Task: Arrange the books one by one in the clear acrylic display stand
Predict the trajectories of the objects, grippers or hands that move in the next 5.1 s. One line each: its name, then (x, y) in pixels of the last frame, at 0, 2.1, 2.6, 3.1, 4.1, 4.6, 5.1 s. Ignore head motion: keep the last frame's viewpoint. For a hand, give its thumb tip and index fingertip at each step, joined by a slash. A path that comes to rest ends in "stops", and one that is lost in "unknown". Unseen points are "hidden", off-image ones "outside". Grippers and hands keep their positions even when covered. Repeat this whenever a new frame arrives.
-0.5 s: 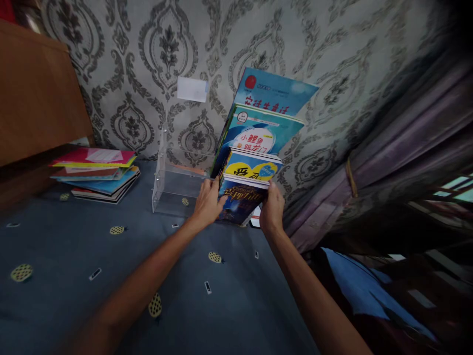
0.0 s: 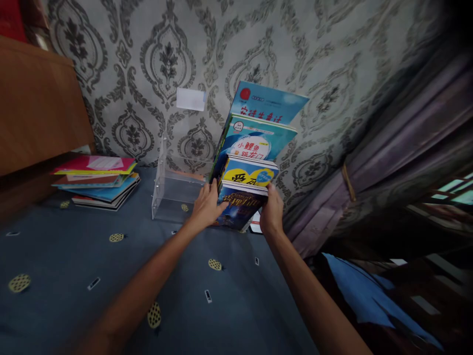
pink booklet with white label: (98, 164) (98, 164) (98, 164) (98, 164) (93, 167) (91, 169) (95, 196)
left hand: (225, 202)/(215, 178) (216, 212)/(218, 192) (214, 210)/(218, 192) (190, 203)/(195, 189) unknown

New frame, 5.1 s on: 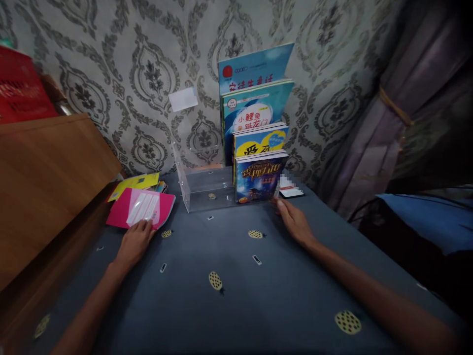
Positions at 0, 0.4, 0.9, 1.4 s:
pink booklet with white label: (142, 208) (154, 236) (203, 250) (242, 250)
left hand: (153, 229)/(154, 224) (165, 259)/(166, 250) (232, 280)/(230, 267) (219, 259)/(217, 245)
right hand: (277, 201)/(269, 199) (277, 202)/(268, 199) (264, 218)/(253, 212) (244, 256)/(228, 241)

